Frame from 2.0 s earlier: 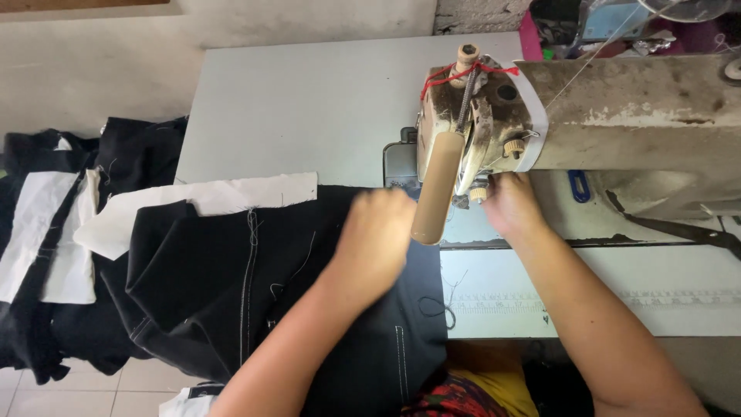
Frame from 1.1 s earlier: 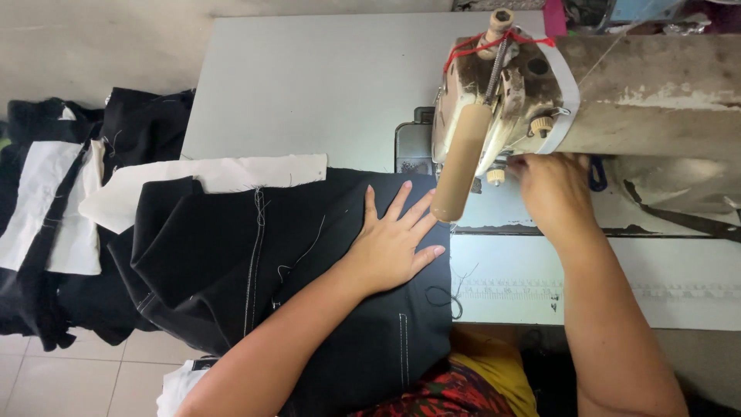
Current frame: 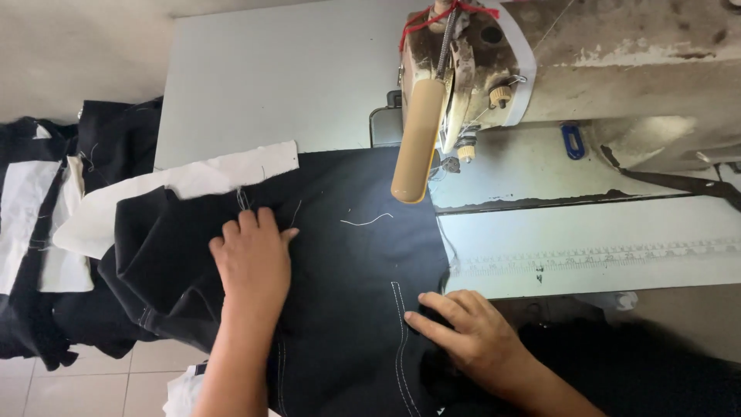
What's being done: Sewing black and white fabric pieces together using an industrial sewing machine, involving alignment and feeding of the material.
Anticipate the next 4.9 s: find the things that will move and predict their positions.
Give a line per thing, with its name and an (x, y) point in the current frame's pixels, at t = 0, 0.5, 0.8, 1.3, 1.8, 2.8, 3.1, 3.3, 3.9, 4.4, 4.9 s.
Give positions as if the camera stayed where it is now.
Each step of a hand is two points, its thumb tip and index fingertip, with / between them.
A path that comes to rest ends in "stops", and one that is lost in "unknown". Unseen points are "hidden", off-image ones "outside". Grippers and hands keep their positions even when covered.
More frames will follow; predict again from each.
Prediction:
black shorts with white stitching and waistband: (295, 264) (288, 265) (291, 266) (287, 267) (289, 272) (285, 248) (283, 237) (284, 228) (282, 219) (274, 237) (277, 228)
left hand: (296, 231)/(267, 219) (261, 198)/(258, 203) (296, 199)/(306, 177) (409, 251)/(425, 217) (409, 263)/(429, 236) (404, 251)/(411, 232) (401, 240)/(411, 222) (398, 230)/(413, 212) (389, 204)/(414, 185) (402, 228)/(414, 200) (247, 219)/(216, 201)
right hand: (435, 324)/(411, 313) (443, 355)/(409, 330) (424, 350)/(410, 352) (454, 317)/(409, 309) (465, 216)/(431, 214) (467, 211)/(433, 206) (462, 207)/(438, 200) (459, 206)/(442, 196) (450, 211)/(438, 193) (434, 245)/(416, 218) (434, 241)/(416, 220)

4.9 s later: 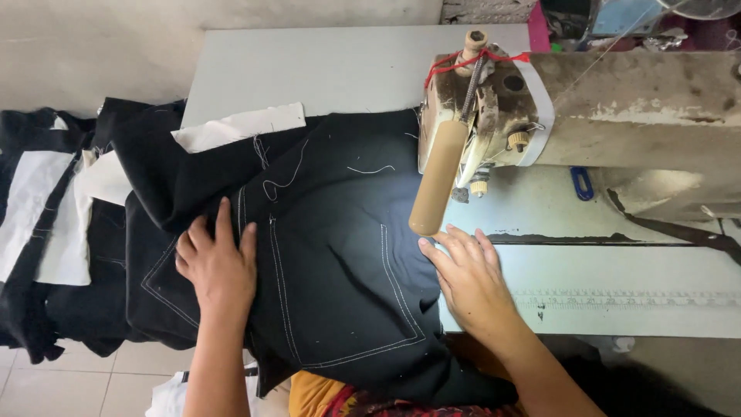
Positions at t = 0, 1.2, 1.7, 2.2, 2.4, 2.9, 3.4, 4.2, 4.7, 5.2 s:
black shorts with white stitching and waistband: (284, 241) (279, 234) (278, 233) (279, 233) (273, 233) (277, 227) (283, 224) (276, 228) stops
left hand: (255, 229)/(226, 208) (407, 246)/(427, 228) (407, 247)/(423, 227) (405, 248)/(421, 223) (405, 247)/(422, 224) (408, 240)/(423, 224) (399, 223)/(414, 208) (403, 228)/(410, 210) (402, 227)/(412, 207) (401, 246)/(422, 224)
right hand: (438, 268)/(422, 245) (442, 308)/(410, 294) (460, 258)/(429, 236) (450, 245)/(431, 222) (452, 249)/(433, 230) (452, 269)/(435, 251) (385, 278)/(372, 265) (473, 241)/(459, 233) (447, 244)/(432, 242) (472, 290)/(429, 259)

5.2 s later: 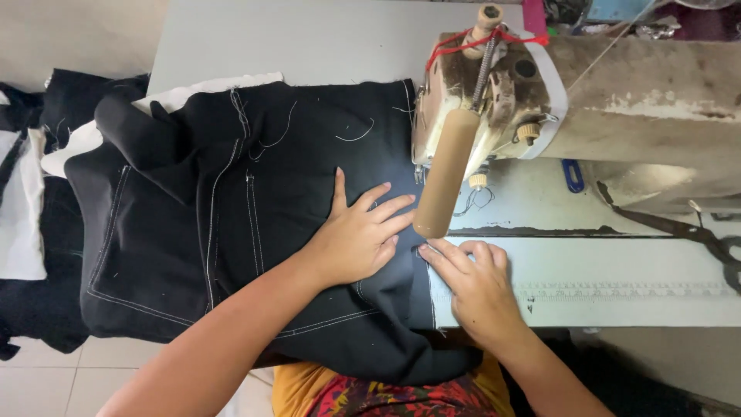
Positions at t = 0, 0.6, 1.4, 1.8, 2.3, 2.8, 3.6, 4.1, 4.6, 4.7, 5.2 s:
black shorts with white stitching and waistband: (257, 218) (258, 201) (266, 191) (264, 191) (264, 189) (260, 197) (266, 182) (271, 170) (272, 185) (270, 189) (270, 200)
left hand: (395, 237)/(417, 214) (395, 214)/(418, 204) (388, 225)/(405, 220) (394, 232)/(410, 221) (407, 248)/(410, 229) (402, 275)/(417, 240) (399, 244)/(415, 216) (399, 225)/(416, 198) (268, 236)/(216, 217) (243, 231)/(219, 238) (357, 232)/(378, 219)
right hand: (466, 282)/(423, 250) (474, 262)/(422, 229) (392, 296)/(398, 250) (421, 332)/(394, 306) (435, 333)/(408, 293) (451, 241)/(435, 240) (443, 226)/(449, 223) (448, 236)/(442, 226) (416, 324)/(433, 270) (415, 332)/(433, 266) (418, 346)/(412, 289)

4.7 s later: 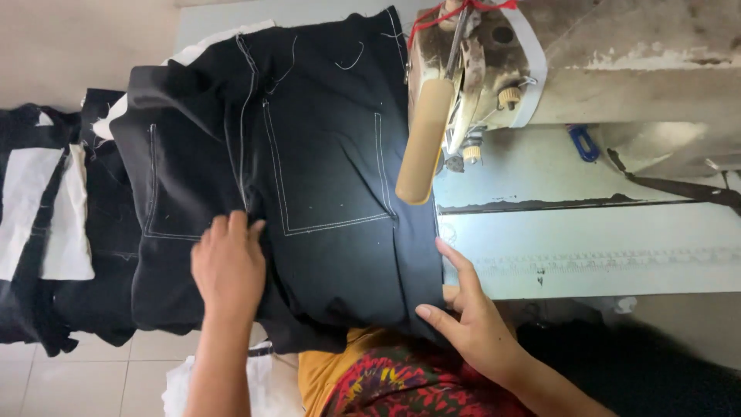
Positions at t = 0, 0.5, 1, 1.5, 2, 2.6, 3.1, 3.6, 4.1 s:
black shorts with white stitching and waistband: (278, 180) (277, 188) (269, 194) (258, 192) (258, 175) (266, 156) (275, 163) (260, 170) (259, 171)
left hand: (258, 221)/(236, 229) (359, 213)/(378, 200) (408, 277)/(427, 248) (399, 269)/(420, 241) (399, 235)/(417, 206) (294, 199)/(286, 156) (386, 330)/(416, 270) (378, 324)/(419, 279) (377, 279)/(415, 253)
right hand: (422, 308)/(439, 245) (426, 321)/(419, 268) (440, 327)/(417, 319) (431, 301)/(415, 291) (437, 268)/(415, 265) (432, 247)/(419, 242) (438, 304)/(428, 288) (442, 307)/(426, 306) (454, 287)/(422, 288)

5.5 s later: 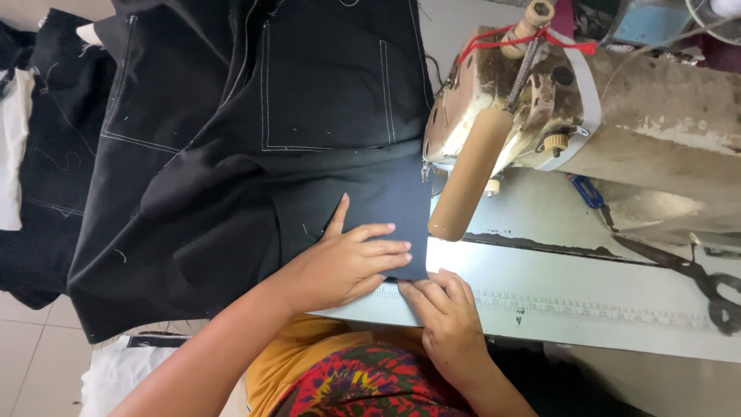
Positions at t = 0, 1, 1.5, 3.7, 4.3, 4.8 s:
black shorts with white stitching and waistband: (261, 141) (258, 115) (247, 106) (253, 152) (256, 152) (251, 148)
blue thread snips: (586, 190) (586, 190) (574, 183) (538, 254) stops
left hand: (384, 276)/(408, 262) (380, 200)/(412, 199) (392, 166)/(418, 144) (406, 155)/(421, 145) (403, 170)/(416, 153) (408, 171)/(414, 165)
right hand: (439, 308)/(402, 284) (524, 229)/(505, 212) (573, 194)/(584, 166) unknown

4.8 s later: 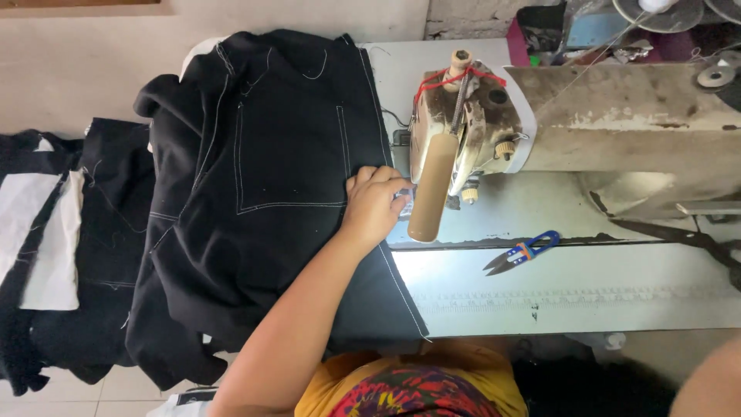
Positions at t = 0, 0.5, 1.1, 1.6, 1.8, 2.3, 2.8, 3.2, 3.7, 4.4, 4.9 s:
black shorts with white stitching and waistband: (266, 203) (265, 202) (270, 205) (270, 201) (270, 201) (269, 200) (268, 200) (269, 202) (258, 242) (227, 233) hidden
left hand: (404, 199)/(409, 192) (405, 198)/(408, 186) (400, 196)/(408, 180) (419, 206)/(416, 206) (416, 210)/(413, 211) (414, 201)/(412, 197) (412, 198)/(411, 198) (388, 174)/(388, 173) (361, 310)/(366, 270) (333, 179)/(332, 142) unknown

